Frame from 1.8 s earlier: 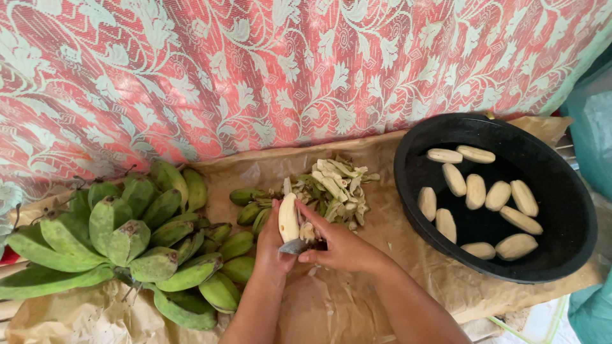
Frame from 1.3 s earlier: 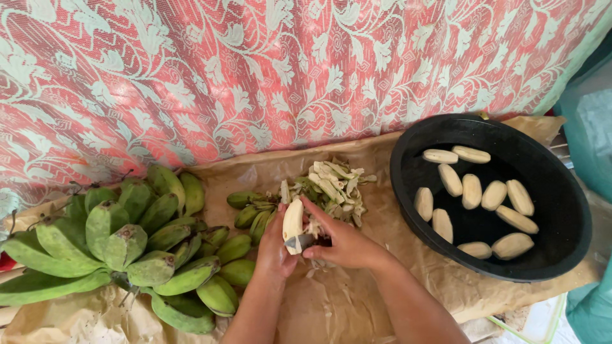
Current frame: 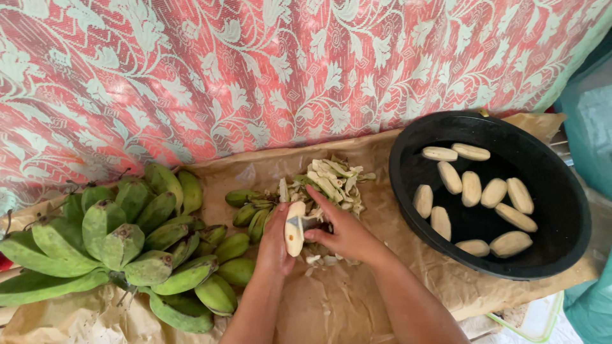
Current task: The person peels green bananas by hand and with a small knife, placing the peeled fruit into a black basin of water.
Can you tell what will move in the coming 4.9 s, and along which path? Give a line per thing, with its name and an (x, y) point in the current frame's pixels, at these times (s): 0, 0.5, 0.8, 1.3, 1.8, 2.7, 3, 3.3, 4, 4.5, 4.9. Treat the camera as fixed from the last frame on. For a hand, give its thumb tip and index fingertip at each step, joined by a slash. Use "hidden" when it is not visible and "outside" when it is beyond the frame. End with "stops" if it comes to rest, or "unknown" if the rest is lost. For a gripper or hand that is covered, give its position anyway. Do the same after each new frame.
small knife with yellow handle: (310, 224) (314, 225) (317, 223) (321, 211) (292, 238) (299, 230) (306, 235) (310, 226) (308, 242) (317, 227) (324, 212)
peeled banana: (295, 228) (300, 229) (303, 229) (302, 228) (272, 212) (276, 215) (278, 217) (292, 223) (296, 221) (295, 225) (290, 222)
left hand: (282, 205)/(294, 201) (288, 206)/(301, 206) (293, 209)/(303, 205) (289, 207)/(303, 204) (250, 206)/(273, 201) (256, 206)/(272, 194) (261, 205)/(277, 190) (280, 206)/(297, 193) (286, 209)/(295, 201) stops
right hand: (307, 239)/(310, 187) (314, 236)/(307, 200) (316, 233)/(307, 202) (317, 218)/(306, 200) (288, 253)/(287, 204) (297, 239)/(289, 213) (307, 250)/(297, 204) (305, 239)/(302, 191) (312, 255)/(308, 201) (315, 240)/(309, 200) (319, 222)/(314, 185)

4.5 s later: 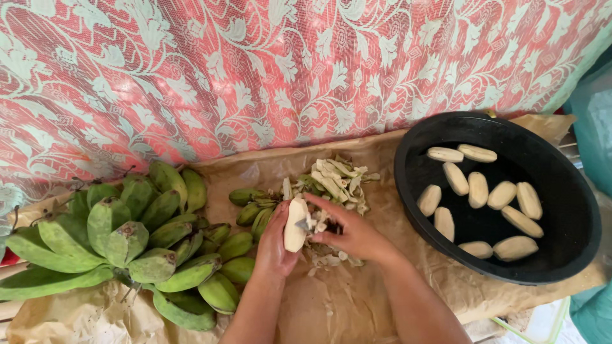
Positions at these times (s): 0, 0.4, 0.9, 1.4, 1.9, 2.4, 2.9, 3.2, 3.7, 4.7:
small knife with yellow handle: (318, 226) (324, 212) (327, 210) (343, 218) (330, 218) (319, 217) (313, 222) (313, 223) (313, 224) (343, 229)
peeled banana: (295, 225) (290, 221) (300, 226) (297, 223) (350, 164) (431, 182) stops
green banana: (169, 182) (169, 182) (169, 182) (169, 182) (169, 182) (169, 182) (181, 181) (189, 180) (201, 179) (310, 203)
left hand: (285, 209)/(295, 201) (282, 205)/(294, 200) (289, 207)/(298, 203) (282, 205)/(300, 206) (341, 150)/(333, 145) (312, 106)/(297, 84) (176, 165)/(149, 156) (187, 174)/(163, 157) (209, 191)/(199, 161) (298, 206)/(297, 192)
right hand: (316, 240)/(310, 199) (320, 222)/(315, 185) (315, 218)/(323, 175) (333, 209)/(327, 187) (311, 232)/(309, 210) (321, 230)/(317, 211) (315, 232)/(311, 209) (315, 234)/(310, 208) (313, 234)/(308, 205) (333, 215)/(324, 191)

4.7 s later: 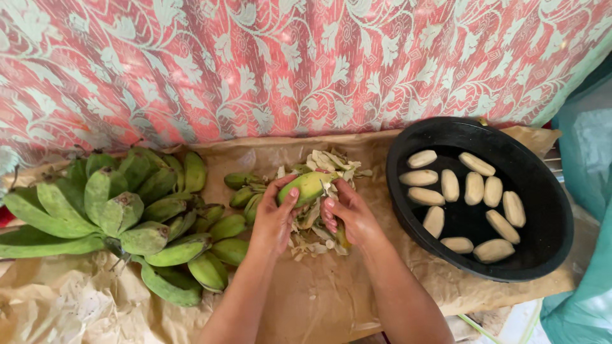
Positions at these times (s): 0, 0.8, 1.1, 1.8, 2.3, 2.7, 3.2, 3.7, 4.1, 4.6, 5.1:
small knife with yellow handle: (336, 216) (341, 212) (340, 210) (338, 201) (293, 189) (309, 170) (346, 184) (312, 198) (300, 181) (309, 191) (325, 192)
green banana: (306, 188) (306, 192) (300, 193) (262, 183) (274, 173) (286, 168) (290, 163) (272, 159) (268, 157) (276, 159) (281, 160)
left hand: (294, 191)/(294, 179) (312, 207)/(300, 177) (311, 208)/(295, 180) (262, 194)/(259, 181) (268, 167)/(286, 163) (283, 163)/(293, 162) (280, 168)/(292, 157) (265, 164)/(272, 150) (262, 162)/(269, 151) (267, 165)/(275, 151) (271, 164)/(279, 151)
right hand: (327, 201)/(320, 179) (334, 187)/(330, 186) (335, 186)/(324, 181) (308, 164)/(316, 167) (285, 201)/(293, 157) (304, 173)/(306, 155) (335, 156)/(336, 149) (299, 191)/(298, 159) (287, 181)/(286, 152) (293, 184)/(289, 154) (307, 172)/(300, 156)

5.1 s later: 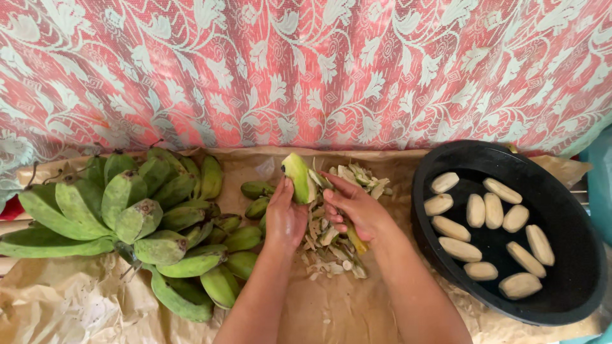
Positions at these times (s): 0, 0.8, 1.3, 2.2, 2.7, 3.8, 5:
small knife with yellow handle: (342, 213) (349, 212) (350, 208) (325, 217) (338, 220) (328, 209) (338, 216)
green banana: (298, 178) (306, 186) (318, 189) (296, 182) (302, 183) (290, 181) (305, 186)
left hand: (287, 181)/(295, 167) (292, 184)/(300, 171) (311, 191)/(307, 167) (286, 184)/(293, 171) (302, 187)/(291, 169) (277, 183)/(286, 171) (296, 188)/(302, 173)
right hand: (326, 193)/(317, 174) (334, 191)/(329, 173) (339, 185)/(332, 173) (308, 207)/(310, 172) (321, 196)/(314, 179) (311, 200)/(306, 176) (321, 198)/(316, 178)

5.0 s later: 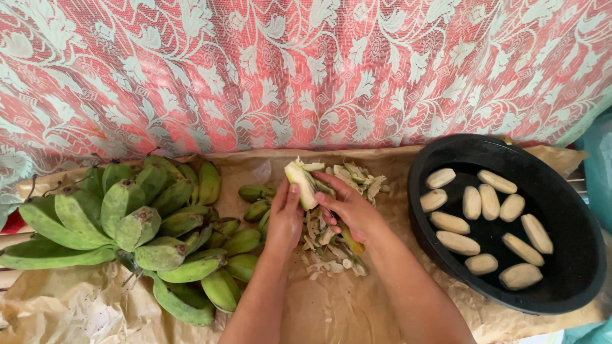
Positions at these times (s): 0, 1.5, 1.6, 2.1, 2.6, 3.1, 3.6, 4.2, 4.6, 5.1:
small knife with yellow handle: (335, 212) (354, 211) (330, 194) (316, 205) (344, 214) (333, 212) (316, 209) (334, 212) (337, 220) (343, 216)
green banana: (301, 184) (290, 180) (287, 179) (293, 181) (304, 183) (287, 178) (288, 181) (292, 183) (295, 181) (297, 183)
left hand: (292, 186)/(297, 171) (266, 181)/(281, 161) (277, 181)/(279, 163) (289, 188)/(286, 167) (307, 191)/(297, 163) (276, 180)/(281, 167) (274, 179)/(284, 170) (280, 185)/(281, 169) (286, 183)/(285, 165) (288, 183)/(289, 166)
right hand: (316, 196)/(312, 176) (330, 193)/(344, 160) (327, 200)/(339, 167) (306, 207)/(309, 174) (328, 194)/(317, 178) (314, 206)/(306, 181) (306, 211)/(303, 176) (318, 195)/(313, 184) (315, 201)/(308, 184) (324, 199)/(315, 186)

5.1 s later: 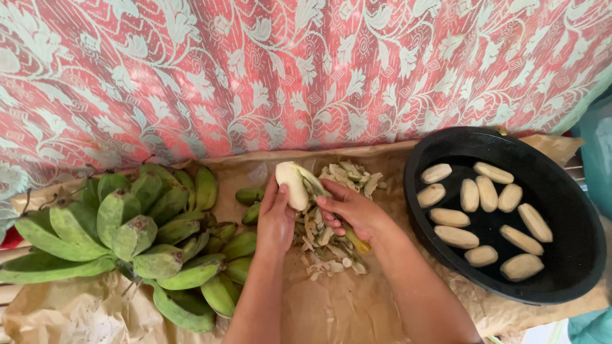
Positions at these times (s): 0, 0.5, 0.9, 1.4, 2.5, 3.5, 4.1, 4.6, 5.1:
small knife with yellow handle: (338, 216) (341, 216) (343, 221) (343, 217) (298, 215) (325, 225) (353, 198) (310, 212) (327, 220)
green banana: (292, 185) (304, 189) (300, 190) (301, 190) (279, 190) (287, 193) (289, 189) stops
left hand: (283, 186)/(284, 169) (304, 197)/(295, 172) (293, 192)/(289, 167) (296, 195)/(293, 169) (263, 190)/(268, 174) (283, 195)/(273, 173) (286, 196)/(278, 170) (273, 191)/(274, 172) (280, 190)/(277, 169)
right hand: (319, 200)/(310, 188) (325, 193)/(316, 181) (323, 196)/(312, 183) (324, 192)/(320, 186) (292, 223)/(295, 185) (310, 202)/(300, 192) (343, 175)/(334, 160) (299, 221)/(293, 179) (311, 216)/(301, 185)

